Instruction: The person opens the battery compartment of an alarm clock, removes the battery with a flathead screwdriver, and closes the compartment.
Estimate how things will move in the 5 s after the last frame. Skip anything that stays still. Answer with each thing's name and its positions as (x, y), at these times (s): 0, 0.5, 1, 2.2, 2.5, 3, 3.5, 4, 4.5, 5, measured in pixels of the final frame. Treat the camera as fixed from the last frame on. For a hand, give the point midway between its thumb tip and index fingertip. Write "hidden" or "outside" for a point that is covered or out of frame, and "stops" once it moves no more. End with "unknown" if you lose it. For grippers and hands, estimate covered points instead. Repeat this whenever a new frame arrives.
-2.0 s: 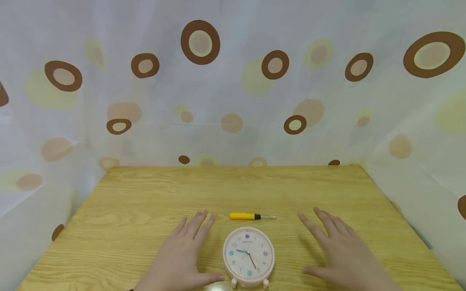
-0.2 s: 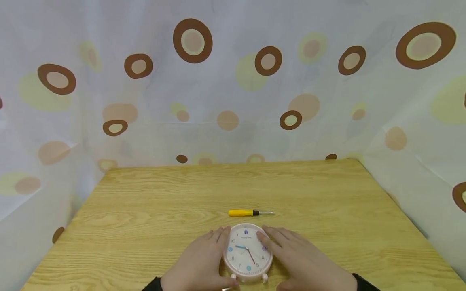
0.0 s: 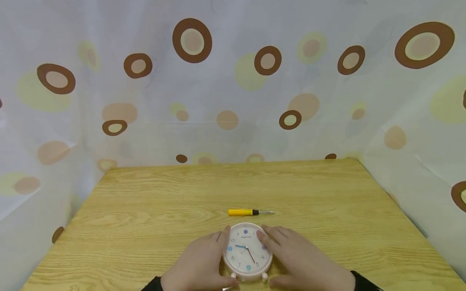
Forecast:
pink alarm clock: (248, 251) (247, 250) (246, 253) (245, 238) (244, 235) (244, 230) (244, 230) (244, 229) (245, 236) (246, 243)
left hand: (241, 249) (242, 249) (240, 250) (236, 221) (240, 220) (238, 226) stops
right hand: (264, 252) (262, 250) (260, 253) (261, 230) (261, 227) (262, 222) (260, 224) (263, 227) (262, 229) (262, 231)

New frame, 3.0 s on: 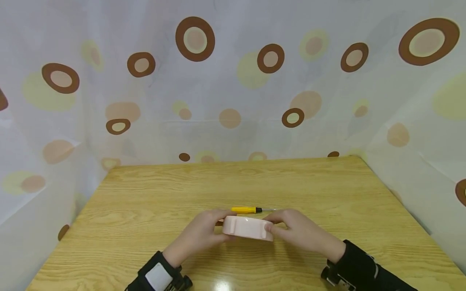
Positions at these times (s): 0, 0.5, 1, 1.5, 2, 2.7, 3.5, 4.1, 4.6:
pink alarm clock: (248, 228) (248, 228) (248, 227) (248, 233) (249, 240) (252, 246) (253, 248) stops
left hand: (241, 224) (240, 227) (241, 227) (242, 226) (242, 223) (242, 228) (240, 234) stops
right hand: (265, 220) (263, 222) (266, 225) (265, 227) (265, 228) (269, 231) (274, 233) stops

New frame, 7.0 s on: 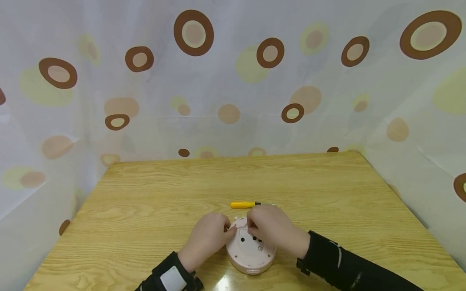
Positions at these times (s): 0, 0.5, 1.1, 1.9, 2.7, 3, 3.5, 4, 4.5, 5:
pink battery cover: (248, 232) (248, 232) (248, 232) (251, 225) (274, 216) (282, 215) (294, 217) (300, 225) stops
right hand: (255, 228) (255, 227) (255, 227) (258, 224) (280, 215) (286, 213) (298, 215) (303, 221) (309, 225) (309, 223)

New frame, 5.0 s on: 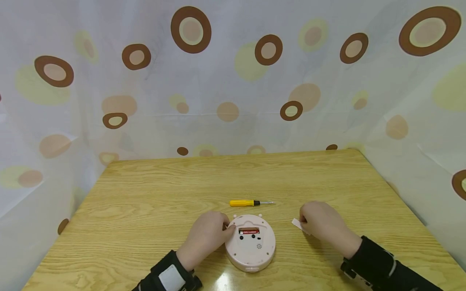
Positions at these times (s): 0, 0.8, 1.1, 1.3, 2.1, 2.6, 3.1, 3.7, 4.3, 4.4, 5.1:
yellow-handled flathead screwdriver: (250, 203) (250, 203) (250, 203) (250, 203) (250, 203) (250, 203) (250, 203) (250, 203) (239, 203) stops
right hand: (307, 221) (307, 221) (307, 221) (305, 222) (290, 208) (275, 196) (260, 189) (246, 196) (245, 200) stops

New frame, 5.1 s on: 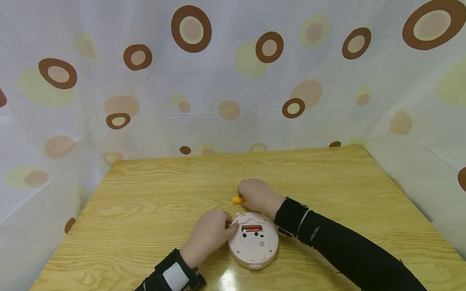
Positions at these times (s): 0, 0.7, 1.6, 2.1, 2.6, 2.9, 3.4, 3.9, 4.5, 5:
yellow-handled flathead screwdriver: (242, 200) (241, 199) (247, 181) (251, 172) (257, 170) (261, 168) (272, 178) (279, 182) (289, 178) (286, 178)
right hand: (248, 200) (248, 197) (251, 182) (251, 172) (256, 159) (260, 155) (274, 164) (283, 168) (304, 160) (298, 161)

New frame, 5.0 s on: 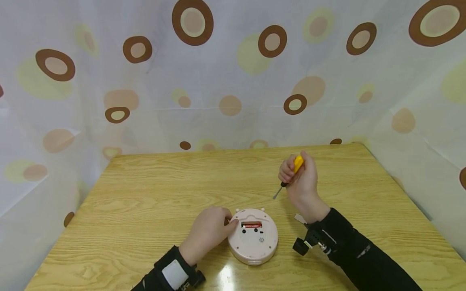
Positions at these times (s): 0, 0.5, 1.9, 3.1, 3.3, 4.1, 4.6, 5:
yellow-handled flathead screwdriver: (289, 176) (288, 179) (289, 187) (290, 195) (288, 197) (274, 204) (272, 206) (269, 208)
right hand: (300, 158) (297, 161) (295, 166) (302, 176) (300, 177) (283, 183) (280, 186) (275, 187)

